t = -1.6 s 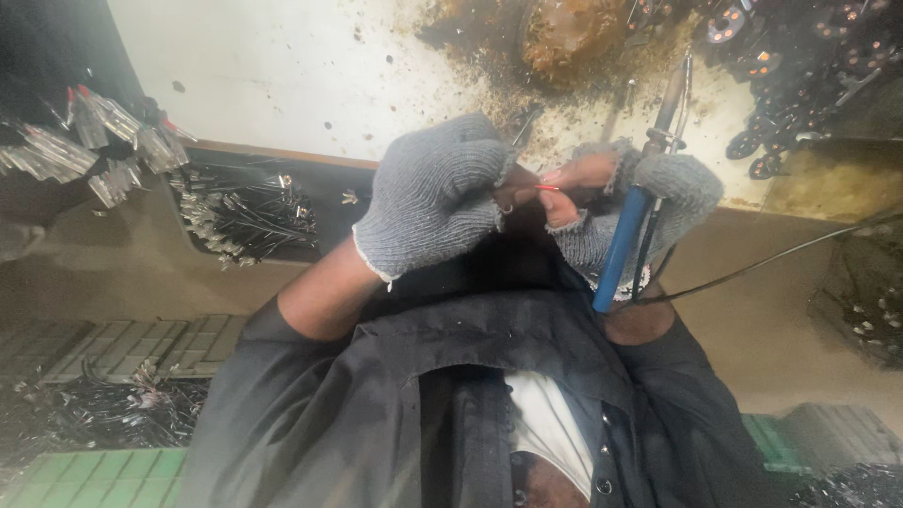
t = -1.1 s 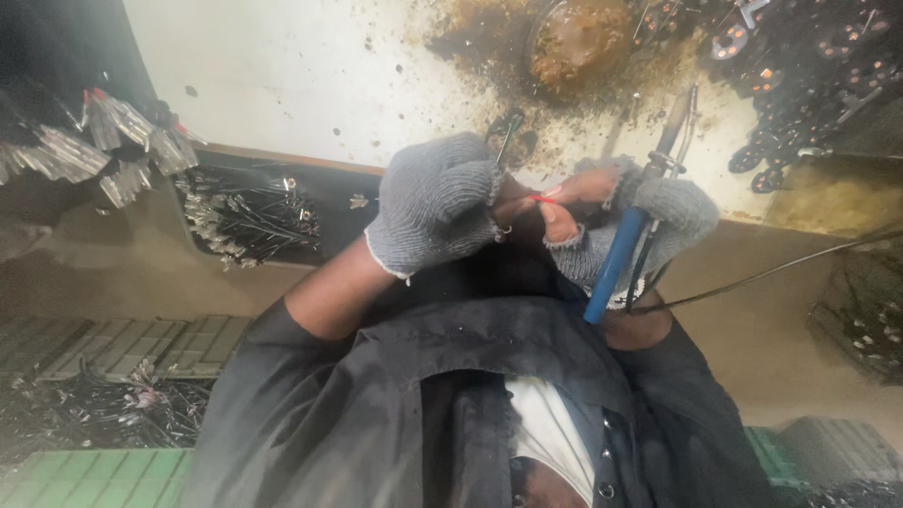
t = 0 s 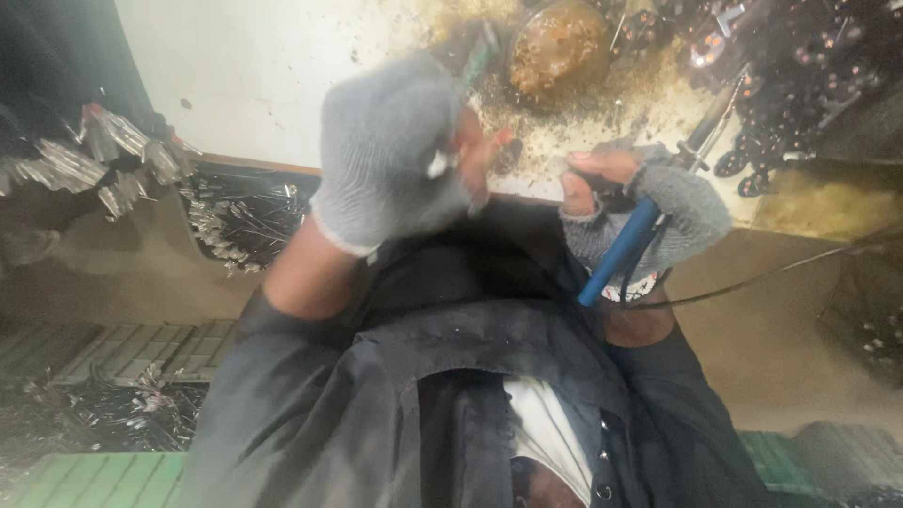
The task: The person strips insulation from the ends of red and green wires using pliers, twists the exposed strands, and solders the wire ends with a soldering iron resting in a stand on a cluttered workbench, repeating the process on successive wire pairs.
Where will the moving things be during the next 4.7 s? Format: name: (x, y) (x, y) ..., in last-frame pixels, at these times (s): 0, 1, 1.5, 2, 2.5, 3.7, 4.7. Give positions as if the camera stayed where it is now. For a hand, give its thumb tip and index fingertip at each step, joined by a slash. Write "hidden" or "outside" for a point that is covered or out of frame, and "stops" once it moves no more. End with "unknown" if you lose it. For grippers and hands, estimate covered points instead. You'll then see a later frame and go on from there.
blue-handled soldering iron: (655, 202) (599, 196) (589, 193) (601, 225) (578, 247) (567, 251) (623, 177)
red and green wire cable with black disc: (477, 120) (511, 157) (516, 156) stops
left hand: (499, 137)/(462, 146) (503, 181)/(490, 171) (517, 168)/(494, 164) (513, 166)/(503, 155) (520, 159)/(502, 156) (518, 174)/(505, 157) (522, 162)/(506, 161)
right hand: (561, 173)/(575, 161) (530, 171)/(546, 144) (535, 177)/(543, 153) (535, 239)/(556, 182) (546, 239)/(559, 221) (539, 236)/(550, 220) (583, 169)/(585, 148)

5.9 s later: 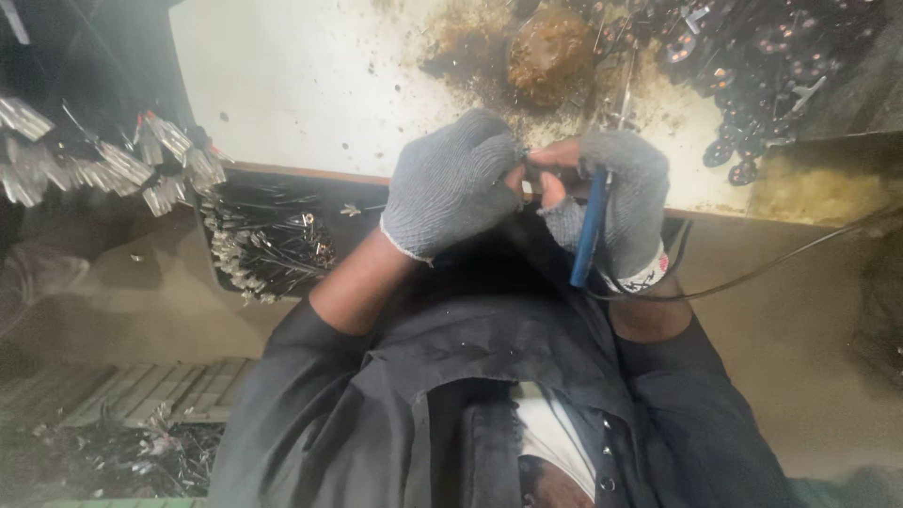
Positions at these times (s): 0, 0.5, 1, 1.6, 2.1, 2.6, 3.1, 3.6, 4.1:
blue-handled soldering iron: (601, 169) (606, 172) (653, 175) (655, 57) (645, 67) (631, 190) (622, 198) (633, 180) (658, 180)
red and green wire cable with black disc: (519, 167) (480, 172) hidden hidden hidden hidden hidden hidden hidden
small black round socket disc: hidden hidden hidden hidden hidden (539, 160) (534, 179) hidden hidden
left hand: (513, 164)/(504, 164) (445, 185)/(449, 169) (585, 98)/(572, 100) (522, 219)/(509, 204) (522, 217)/(507, 202) (531, 193)/(533, 158) (529, 203)/(529, 180) (492, 186)/(504, 171) (507, 181)/(519, 155)
right hand: (538, 172)/(539, 158) (555, 171)/(555, 151) (581, 174)/(655, 143) (598, 50)/(631, 7) (623, 60)/(653, 23) (554, 161)/(566, 167) (539, 194)/(557, 191) (598, 201)/(572, 179) (573, 158)/(581, 150)

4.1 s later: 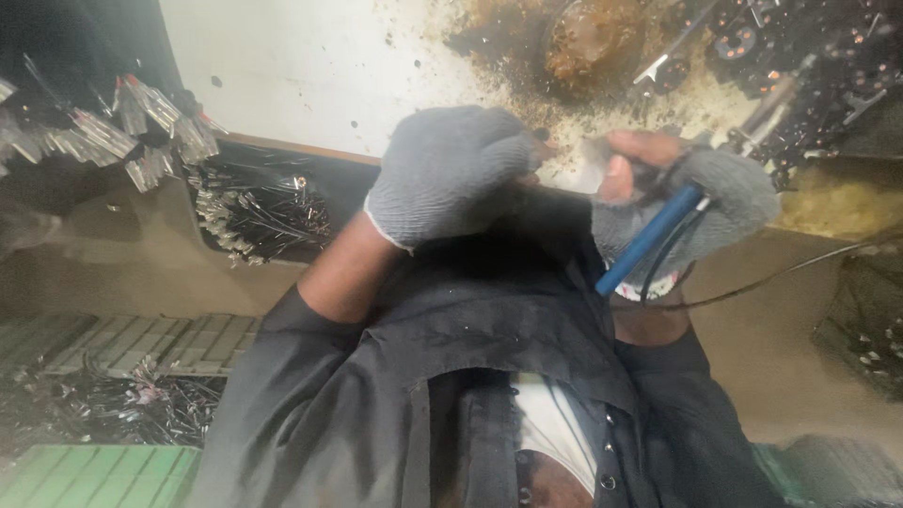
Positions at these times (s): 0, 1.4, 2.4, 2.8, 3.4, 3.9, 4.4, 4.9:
blue-handled soldering iron: (693, 190) (619, 166) (668, 214) (674, 192) (663, 185) (666, 182) (664, 192) (661, 168)
black cable with red and green wires: hidden hidden (534, 217) (544, 200) (543, 194) (533, 189) (516, 185) (496, 52)
left hand: (527, 173)/(545, 148) outside (484, 245)/(492, 223) (544, 214)/(535, 194) (538, 209)/(543, 191) (541, 199)/(537, 195) (544, 196)/(529, 187) (532, 77)/(518, 78)
right hand: (604, 157)/(612, 147) (542, 151)/(582, 140) (538, 217)/(572, 195) (548, 206)/(576, 186) (554, 198)/(575, 181) (559, 197)/(576, 186) (566, 196)/(578, 189) (579, 150)/(595, 163)

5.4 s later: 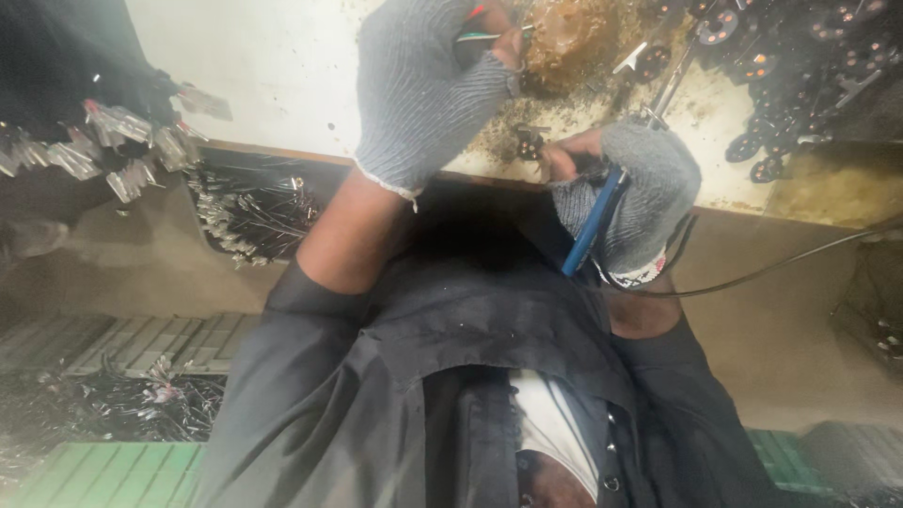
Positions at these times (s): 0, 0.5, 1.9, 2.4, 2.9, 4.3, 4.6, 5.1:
blue-handled soldering iron: (624, 162) (597, 177) (575, 247) (587, 248) (572, 248) (599, 181) (619, 182) (621, 169)
black cable with red and green wires: (477, 28) (451, 97) (506, 165) (508, 161) (509, 164) (499, 165) (504, 161) (518, 172)
small black round socket disc: (529, 143) (529, 144) (521, 141) (521, 141) (521, 141) (521, 148) (529, 121) (536, 131)
left hand: (520, 33)/(501, 39) (485, 100)/(475, 99) (502, 175)/(495, 155) (503, 163)/(495, 152) (511, 174)/(496, 155) (496, 172)/(497, 145) (499, 177)/(495, 156) (512, 182)/(506, 169)
right hand: (550, 141)/(555, 151) (521, 160)/(556, 139) (547, 225)/(549, 209) (551, 232)/(558, 206) (545, 231)/(550, 218) (531, 158)/(530, 145) (524, 200)/(542, 175) (532, 175)/(550, 165)

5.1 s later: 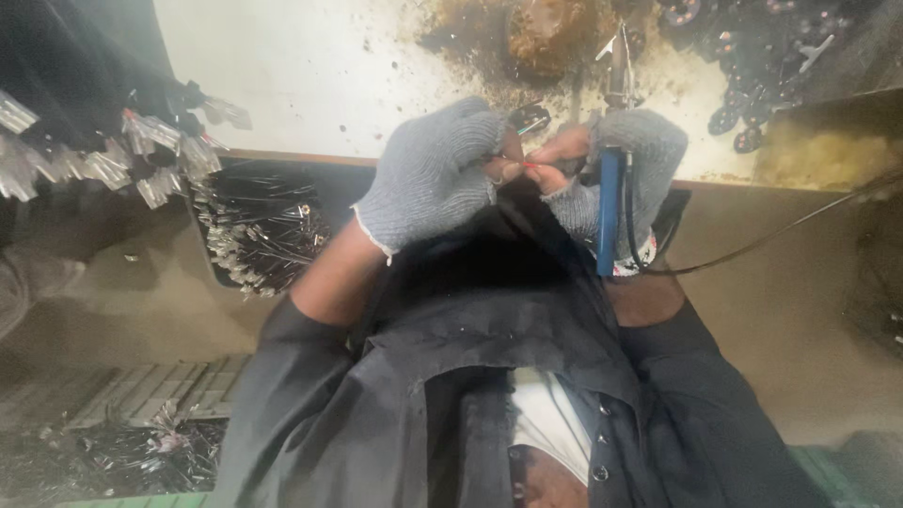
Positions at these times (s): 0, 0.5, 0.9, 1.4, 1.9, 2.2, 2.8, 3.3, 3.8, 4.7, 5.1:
blue-handled soldering iron: (612, 150) (626, 150) (614, 148) (622, 168) (643, 142) (636, 145) (635, 178) (576, 171) (589, 161) (588, 225) (576, 225)
black cable with red and green wires: (516, 161) (503, 163) (519, 157) (514, 169) (473, 22) (474, 25) (489, 176) (516, 164) (521, 138) stops
small black round socket disc: (531, 119) (532, 122) (539, 127) (523, 114) (530, 122) (534, 127) (543, 139) (530, 133) stops
left hand: (512, 169)/(506, 157) (512, 176)/(505, 160) (518, 171)/(508, 151) (527, 182)/(503, 172) (501, 42)/(486, 45) (494, 39)/(483, 32) (520, 202)/(487, 196) (519, 182)/(501, 173) (519, 160)/(511, 155) (513, 143)/(507, 134) (523, 161)/(509, 137)
right hand: (530, 164)/(546, 154) (535, 170)/(548, 157) (532, 174)/(539, 157) (531, 178)/(549, 177) (559, 127)/(569, 124) (555, 133)/(564, 131) (536, 161)/(563, 132) (536, 154)/(534, 135) (528, 148)/(548, 124) (550, 213)/(560, 185) (553, 210)/(559, 194)

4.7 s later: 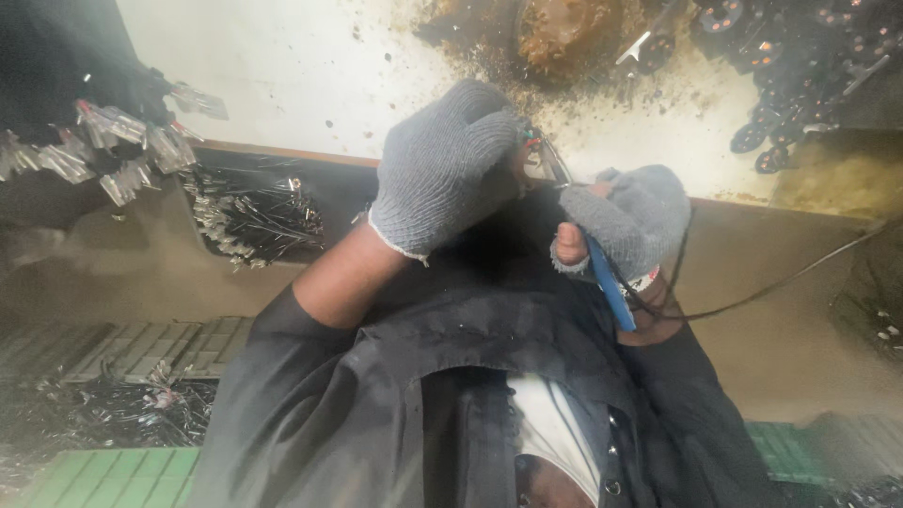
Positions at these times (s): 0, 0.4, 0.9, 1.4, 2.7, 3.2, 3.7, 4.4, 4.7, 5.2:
blue-handled soldering iron: (590, 240) (577, 236) (576, 238) (571, 237) (643, 163) (611, 173) (650, 165) (662, 150) (646, 163) (727, 109)
black cable with red and green wires: (528, 144) (528, 141) (530, 143) (531, 142) (530, 141) (529, 143) (485, 164) hidden hidden hidden
left hand: (517, 146)/(511, 137) (527, 166)/(513, 141) (524, 148)/(511, 143) (526, 156)/(511, 146) (524, 151)/(510, 150) (521, 166)/(522, 137) (415, 176)/(424, 159) outside outside/(662, 496) (530, 179)/(509, 167)
right hand: (551, 224)/(564, 193) (555, 219)/(562, 201) (550, 215)/(560, 199) (562, 209)/(566, 205) (573, 171)/(579, 174) (555, 159)/(546, 143) (574, 147)/(579, 130) (585, 152)/(619, 121) (578, 165)/(576, 140) (642, 78)/(700, 79)

